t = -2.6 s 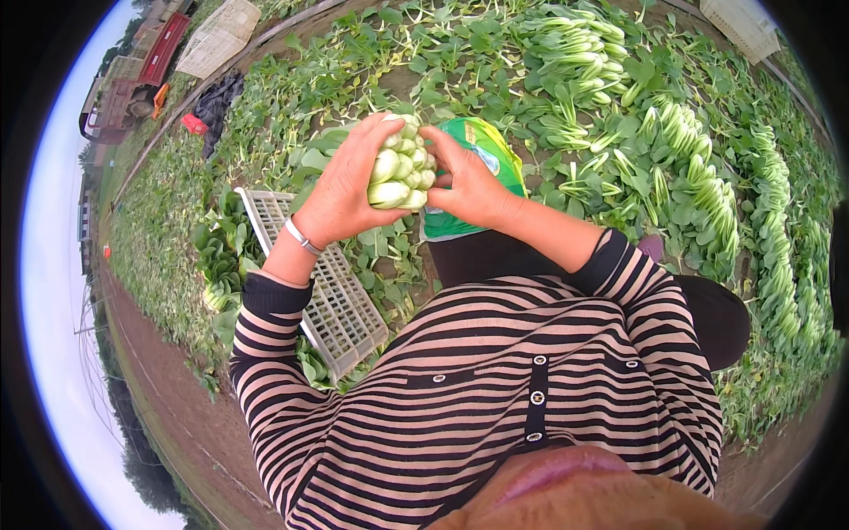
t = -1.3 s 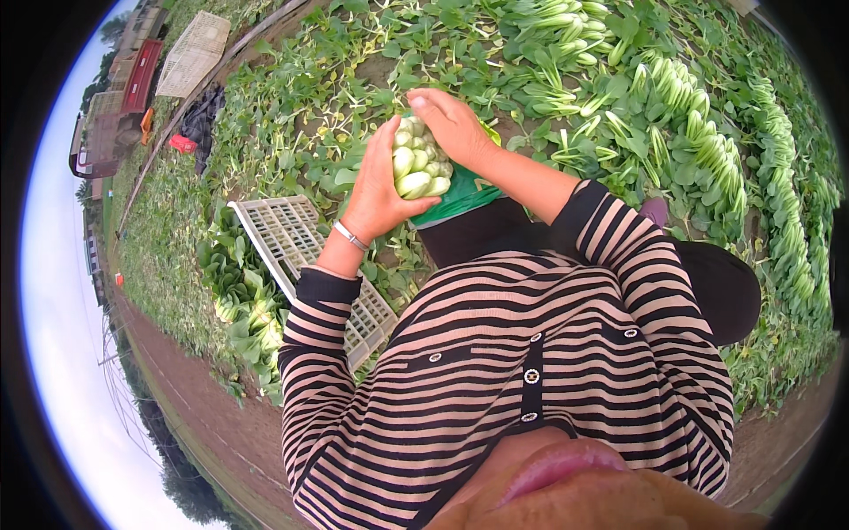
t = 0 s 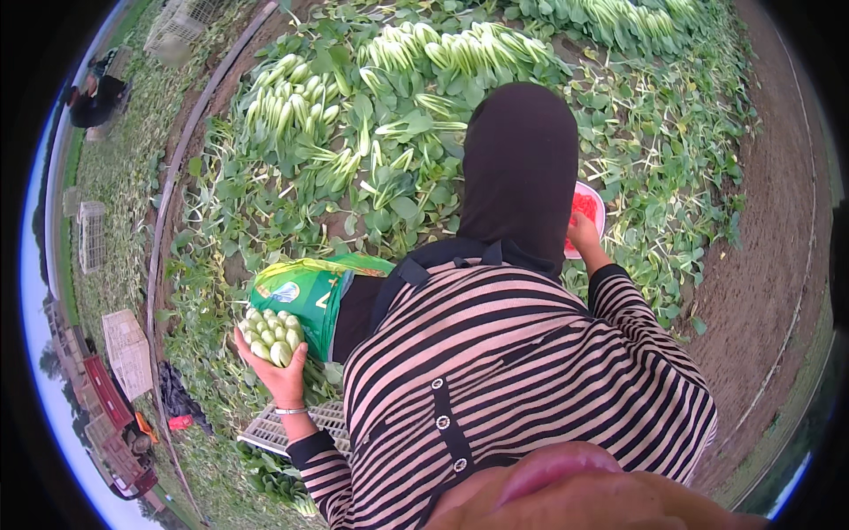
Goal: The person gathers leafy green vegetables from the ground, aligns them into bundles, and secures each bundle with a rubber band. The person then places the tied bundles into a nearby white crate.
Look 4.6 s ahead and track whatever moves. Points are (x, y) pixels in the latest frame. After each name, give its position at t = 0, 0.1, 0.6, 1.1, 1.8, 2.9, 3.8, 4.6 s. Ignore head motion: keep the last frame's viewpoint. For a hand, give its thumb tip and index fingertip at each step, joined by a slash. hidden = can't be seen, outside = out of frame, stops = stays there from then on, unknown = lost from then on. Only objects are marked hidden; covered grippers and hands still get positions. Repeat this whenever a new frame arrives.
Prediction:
red rubber band: hidden hidden hidden hidden hidden hidden (231, 301) (227, 355)
left hand: (304, 344)/(236, 328) (307, 344)/(238, 325) (312, 340)/(244, 323) (312, 340)/(247, 321) (309, 341)/(242, 323) (307, 342)/(245, 324) (305, 333)/(232, 320) (303, 327)/(237, 318)
right hand: (566, 222)/(571, 216) (557, 233)/(562, 229) (552, 223)/(554, 223) (561, 227)/(565, 228) (564, 227)/(567, 230) (566, 217)/(566, 220) (236, 298)/(235, 291) (220, 354)/(218, 355)

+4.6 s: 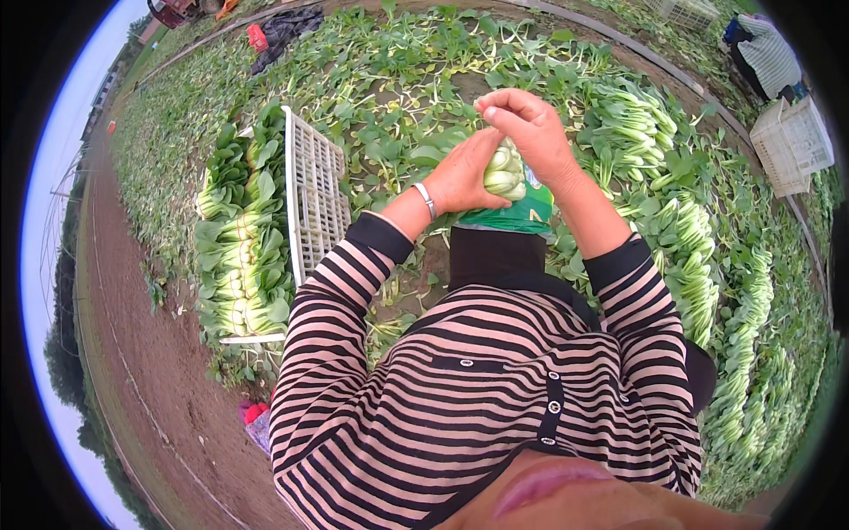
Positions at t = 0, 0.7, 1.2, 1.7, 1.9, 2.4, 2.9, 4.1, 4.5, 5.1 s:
bundle of bok choy: (501, 170) (505, 170) (519, 169) (526, 173) (528, 182) (526, 169) (513, 182) (529, 191) (528, 201) (523, 206)
red rubber band: (486, 119) (504, 178) (507, 183) (508, 195) (511, 204) hidden hidden (530, 126) (535, 135) (531, 150)
left hand: (506, 201)/(510, 126) (504, 206)/(519, 132) (514, 209)/(524, 129) (525, 220)/(522, 124) (526, 227)/(527, 127) (530, 206)/(529, 117) (506, 155)/(512, 138) (500, 139)/(531, 135) (503, 143)/(535, 138) (515, 153)/(532, 149)
right hand: (489, 111)/(480, 106) (514, 207)/(530, 169) (546, 182)/(548, 151) (560, 141)/(535, 146) (548, 127)/(535, 151) (515, 179)/(532, 130) (511, 178)/(525, 142) (545, 162)/(573, 103) (560, 154)/(567, 141) (529, 183)/(548, 111)

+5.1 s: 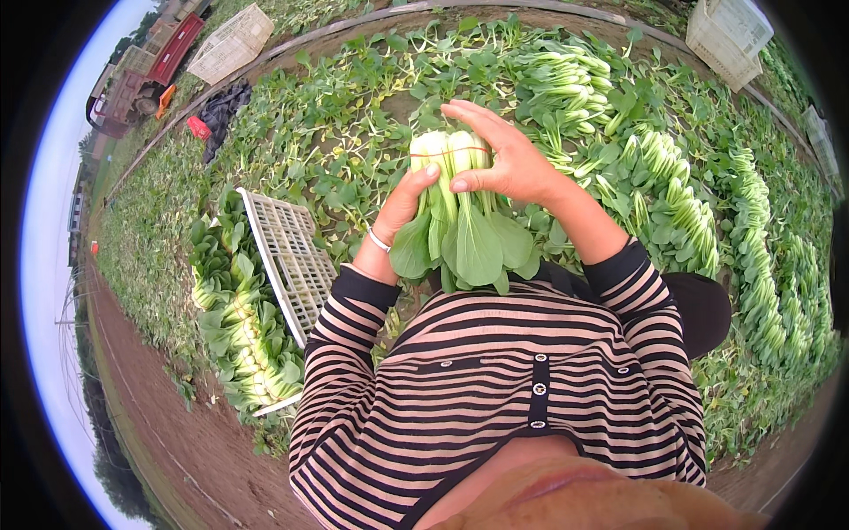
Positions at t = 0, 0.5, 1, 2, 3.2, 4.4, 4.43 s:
bundle of bok choy: (459, 205) (443, 218) (445, 184) (443, 165) (311, 235) hidden hidden
red rubber band: (447, 151) (433, 166) (432, 159) (440, 168) (269, 215) hidden hidden
left hand: (432, 160)/(454, 147) (420, 178)/(443, 166) (426, 174)/(428, 132) (447, 175)/(407, 118) (285, 245)/(308, 217) (306, 151)/(289, 134) (332, 137)/(317, 117)
right hand: (452, 183)/(448, 107) (438, 185)/(417, 149) (438, 165)/(446, 108) (485, 111)/(465, 95) (363, 223)/(358, 183) (504, 184)/(500, 182) (510, 185)/(506, 184)

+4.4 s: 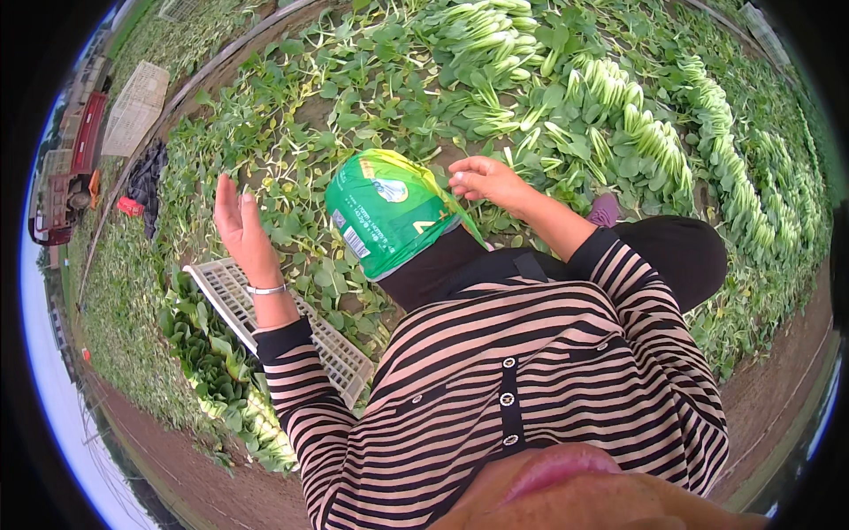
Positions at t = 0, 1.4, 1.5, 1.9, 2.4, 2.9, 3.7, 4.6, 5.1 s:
loose bunch of bok choy: hidden hidden hidden (503, 57) (542, 93) (478, 93) (482, 82) (494, 97) (476, 96)
small bok choy stalk: hidden (451, 88) (451, 86) (476, 102) hidden hidden hidden hidden hidden
left hand: (246, 198)/(223, 181) (468, 78)/(469, 77) (470, 78)/(473, 80) (494, 99)/(492, 95) (520, 107)/(484, 67) (487, 74)/(487, 77) (507, 83)/(496, 62) (497, 79)/(501, 74) (479, 76)/(481, 73)
right hand: (456, 174)/(451, 171) (486, 90)/(480, 89) (501, 77)/(501, 77) (502, 59)/(515, 58) (548, 91)/(547, 74) (509, 80)/(520, 75) (542, 78)/(551, 63) (503, 95)/(510, 69) (511, 87)/(505, 85)

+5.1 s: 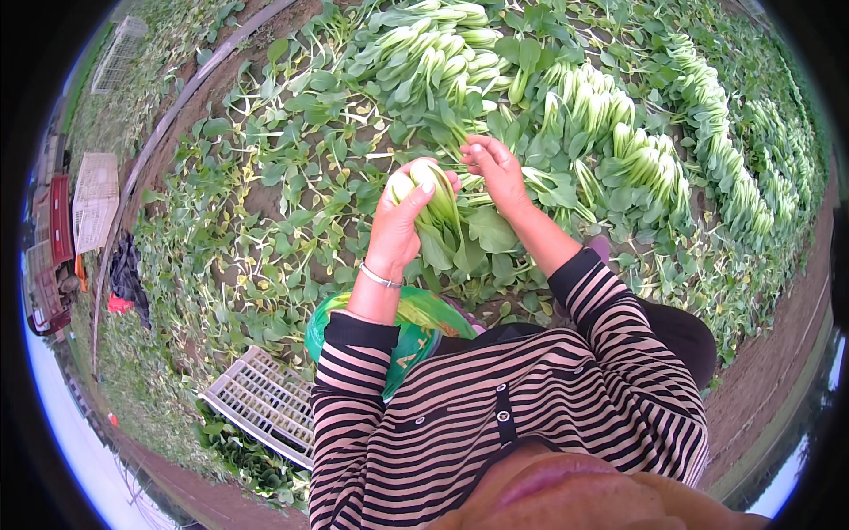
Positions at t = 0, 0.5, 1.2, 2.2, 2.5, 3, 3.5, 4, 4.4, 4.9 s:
loose bunch of bok choy: (431, 205) (428, 196) (433, 195) (391, 192) (399, 190) (410, 197) (413, 193) (411, 202) (416, 207) (423, 204)
slender bok choy stalk: hidden hidden hidden hidden hidden hidden (433, 57) (491, 136) (508, 154) hidden
left hand: (431, 181)/(433, 161) (432, 174)/(428, 152) (426, 164)/(419, 142) (372, 166)/(372, 144) (391, 168)/(382, 143) (401, 177)/(391, 150) (409, 180)/(399, 155) (404, 187)/(398, 158) (407, 187)/(399, 157) (423, 183)/(412, 152)
right hand: (475, 147)/(467, 140) (478, 145)/(486, 133) (448, 195)/(445, 166) (498, 169)/(492, 157) (506, 152)/(509, 141) (505, 115)/(506, 110) (428, 59)/(448, 50) (505, 123)/(498, 108) (533, 139)/(539, 136) (525, 136)/(524, 123)

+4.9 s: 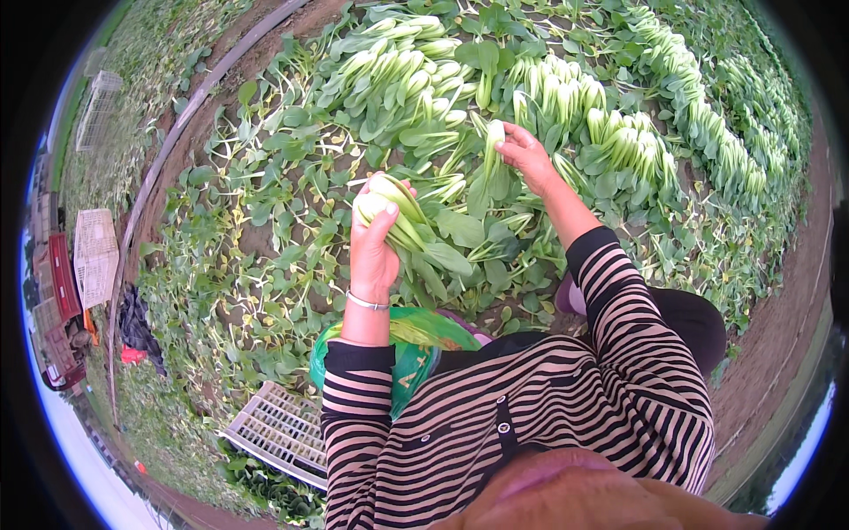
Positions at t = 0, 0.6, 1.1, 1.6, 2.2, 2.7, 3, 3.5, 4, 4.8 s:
loose bunch of bok choy: (401, 225) (436, 228) (429, 230) (426, 229) (442, 227) (441, 228) (440, 231) (419, 222) (423, 228) (435, 223)
left hand: (397, 205)/(384, 175) (423, 207)/(417, 168) (420, 209)/(407, 176) (422, 219)/(410, 184) (439, 216)/(426, 178) (443, 214)/(424, 176) (445, 215)/(428, 177) (436, 215)/(405, 170) (420, 218)/(398, 176) (425, 217)/(407, 177)
right hand: (498, 140)/(496, 127) (446, 209)/(439, 179) (441, 208)/(433, 169) (558, 94)/(576, 90) (515, 129)/(506, 111) (461, 191)/(447, 160) (460, 194)/(445, 164) (441, 193)/(430, 160) (488, 126)/(476, 120) (564, 87)/(577, 75)

